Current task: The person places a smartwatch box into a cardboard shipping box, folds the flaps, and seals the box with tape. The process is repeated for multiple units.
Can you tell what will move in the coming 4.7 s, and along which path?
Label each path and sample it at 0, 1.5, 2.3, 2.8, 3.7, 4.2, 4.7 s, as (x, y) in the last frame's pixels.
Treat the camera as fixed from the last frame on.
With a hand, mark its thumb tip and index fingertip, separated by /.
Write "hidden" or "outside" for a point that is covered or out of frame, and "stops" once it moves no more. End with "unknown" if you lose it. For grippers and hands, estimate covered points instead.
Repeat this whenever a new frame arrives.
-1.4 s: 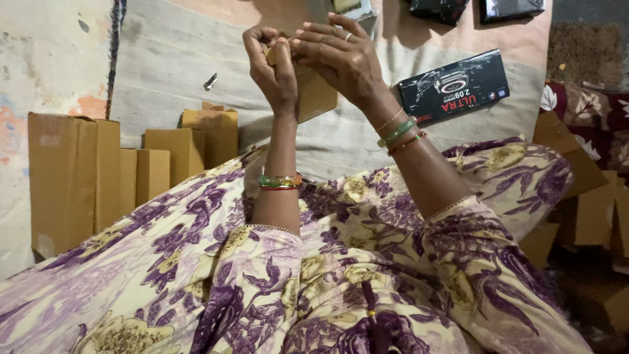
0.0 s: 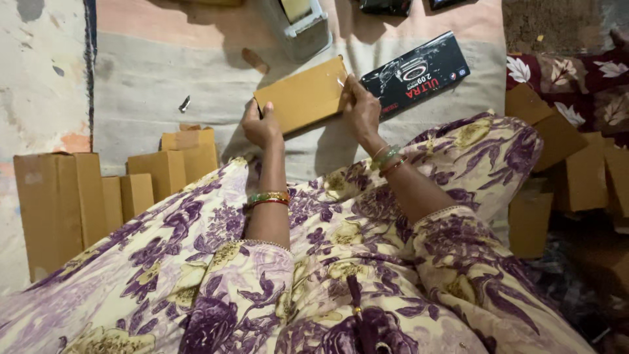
brown cardboard shipping box: (302, 95) (416, 41) (610, 142) (610, 142) hidden hidden hidden
black ULTRA smartwatch box: (415, 75) (415, 75) (415, 75) (400, 71) (362, 30) (365, 40) (377, 59)
left hand: (270, 105)/(259, 99) (277, 82)/(279, 80) (291, 100)/(293, 97) (285, 99)/(288, 96) outside outside (319, 60)/(293, 32)
right hand: (348, 93)/(349, 73) (467, 57)/(479, 50) (452, 66)/(471, 43) (355, 89)/(374, 66) (347, 69)/outside (343, 61)/outside (327, 64)/(349, 8)

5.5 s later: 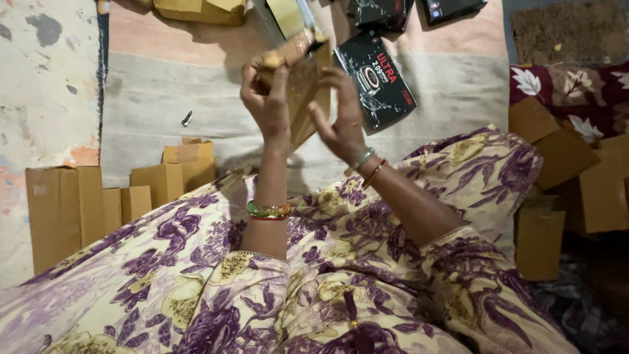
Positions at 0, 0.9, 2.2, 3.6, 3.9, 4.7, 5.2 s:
black ULTRA smartwatch box: (374, 81) (374, 81) (372, 82) (305, 78) (302, 74) (334, 70) (328, 70)
brown cardboard shipping box: (298, 87) (315, 86) (305, 96) (304, 93) (302, 91) (330, 84) (326, 84)
left hand: (284, 65)/(274, 60) (291, 67)/(280, 52) (274, 86)/(287, 57) (271, 77)/(276, 57) (292, 75)/(282, 51) (311, 66)/(309, 46) (301, 69)/(301, 57)
right hand: (308, 105)/(319, 76) (361, 65)/(363, 35) (374, 73)/(390, 68) (353, 54)/(350, 35) (325, 75)/(327, 49) (329, 64)/(348, 34) (361, 54)/(366, 21)

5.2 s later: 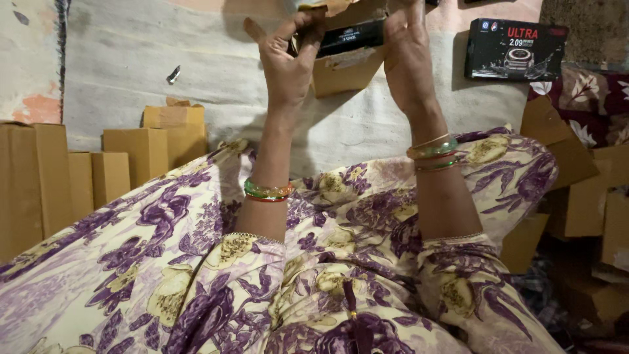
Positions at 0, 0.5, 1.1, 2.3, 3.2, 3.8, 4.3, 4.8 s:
brown cardboard shipping box: (346, 55) (347, 55) (347, 58) (345, 60) (343, 62) (341, 58) (278, 52) (278, 46)
left hand: (319, 34)/(322, 19) (308, 37)/outside (327, 44)/(339, 26) (332, 48)/(334, 25) (329, 48)/(335, 42) (346, 69)/(339, 47) (282, 43)/(270, 24) (277, 40)/(266, 26)
right hand: (394, 24)/outside (385, 19)/outside (385, 19)/(371, 7) (367, 32)/(368, 20) (361, 61)/(370, 34) (362, 53)/(366, 40) (297, 37)/(304, 29) outside

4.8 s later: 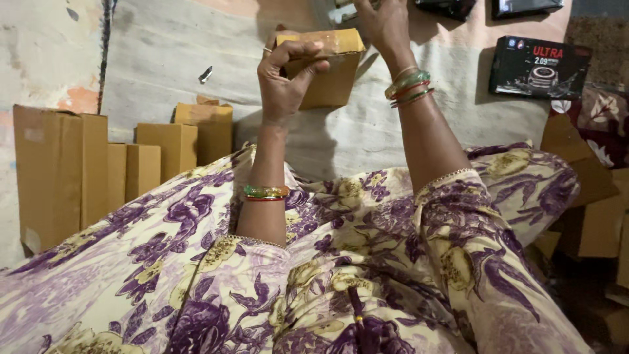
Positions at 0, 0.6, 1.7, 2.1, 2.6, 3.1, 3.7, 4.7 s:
brown cardboard shipping box: (324, 69) (326, 67) (336, 77) (334, 77) (332, 76) (331, 90) (349, 84) (351, 94)
strip of clear tape: hidden (365, 21) (345, 51) (338, 44) (335, 41) hidden hidden hidden
left hand: (324, 63)/(316, 50) (326, 59)/(315, 45) (343, 58)/(340, 33) (347, 54)/(341, 33) (319, 34)/(313, 21) (314, 42)/(316, 36) (354, 78)/(316, 36) (329, 104)/(303, 78)
right hand: outside (368, 20)/(367, 34) (358, 49)/(359, 49) (343, 47)/(344, 15) (344, 50)/(384, 26) (326, 68)/(324, 50) (368, 72)/(370, 59) (371, 100)/(396, 70)

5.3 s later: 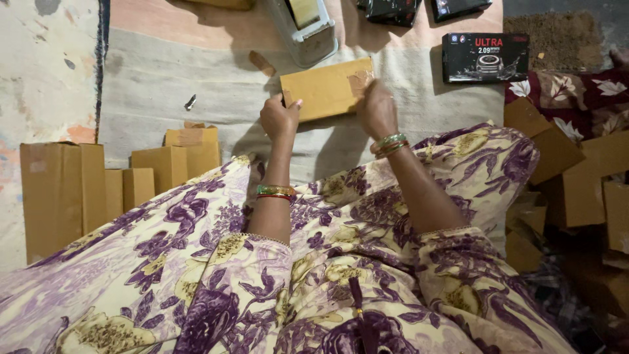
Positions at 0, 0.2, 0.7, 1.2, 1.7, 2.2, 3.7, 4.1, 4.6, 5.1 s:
brown cardboard shipping box: (327, 89) (327, 90) (324, 106) (323, 106) (329, 111) (398, 67) hidden hidden hidden hidden
black ULTRA smartwatch box (lid): (486, 57) (486, 57) (486, 57) (486, 57) (486, 57) (486, 57) (436, 51) (342, 90) (339, 95) (338, 97)
left hand: (300, 103)/(288, 101) (296, 104)/(281, 94) (275, 99)/(270, 87) (291, 103)/(278, 109) (294, 123)/(283, 119) (295, 93)/(297, 110) (296, 104)/(297, 114) (325, 103)/(330, 99) (329, 106)/(334, 101) (324, 104)/(330, 104)
right hand: (359, 104)/(375, 92) (364, 96)/(377, 74) (376, 92)/(368, 71) (362, 92)/(373, 68) (365, 95)/(375, 106) (418, 84)/(427, 85) (411, 69)/(453, 47) (344, 127)/(348, 90) (344, 134)/(346, 97) (342, 135)/(344, 98)

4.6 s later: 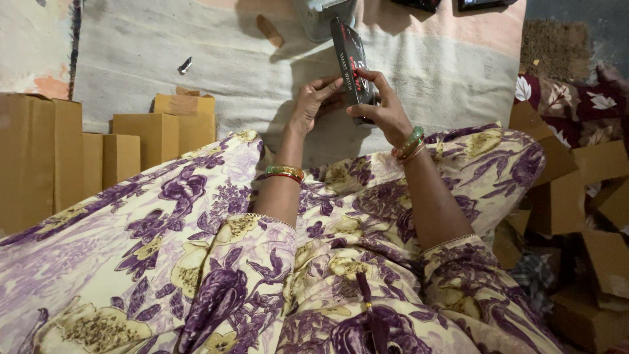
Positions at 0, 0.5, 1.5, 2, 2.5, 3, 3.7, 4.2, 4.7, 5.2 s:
black ULTRA smartwatch box (lid): (353, 71) (351, 73) (351, 74) (367, 69) (409, 62) (412, 71) (417, 69) (377, 80) (368, 84) (364, 77)
white tray with smartwatch and orange strap: hidden hidden (341, 80) (343, 85) (347, 86) (340, 64) (339, 63) (349, 88) (347, 89) (345, 77)
left hand: (338, 83)/(343, 79) (333, 80)/(338, 82) (331, 79)/(338, 80) (323, 85)/(324, 91) (326, 90)/(328, 92) (315, 57)/(316, 65) (317, 53)/(320, 55) (350, 86)/(349, 89) (339, 82)/(341, 86) (344, 75)/(351, 75)
right hand: (352, 113)/(357, 74) (349, 114)/(355, 76) (352, 105)/(356, 78) (366, 93)/(369, 71) (403, 88)/(419, 59) (389, 116)/(423, 66) (392, 99)/(435, 54) (364, 111)/(393, 68) (352, 125)/(374, 72) (343, 135)/(372, 71)

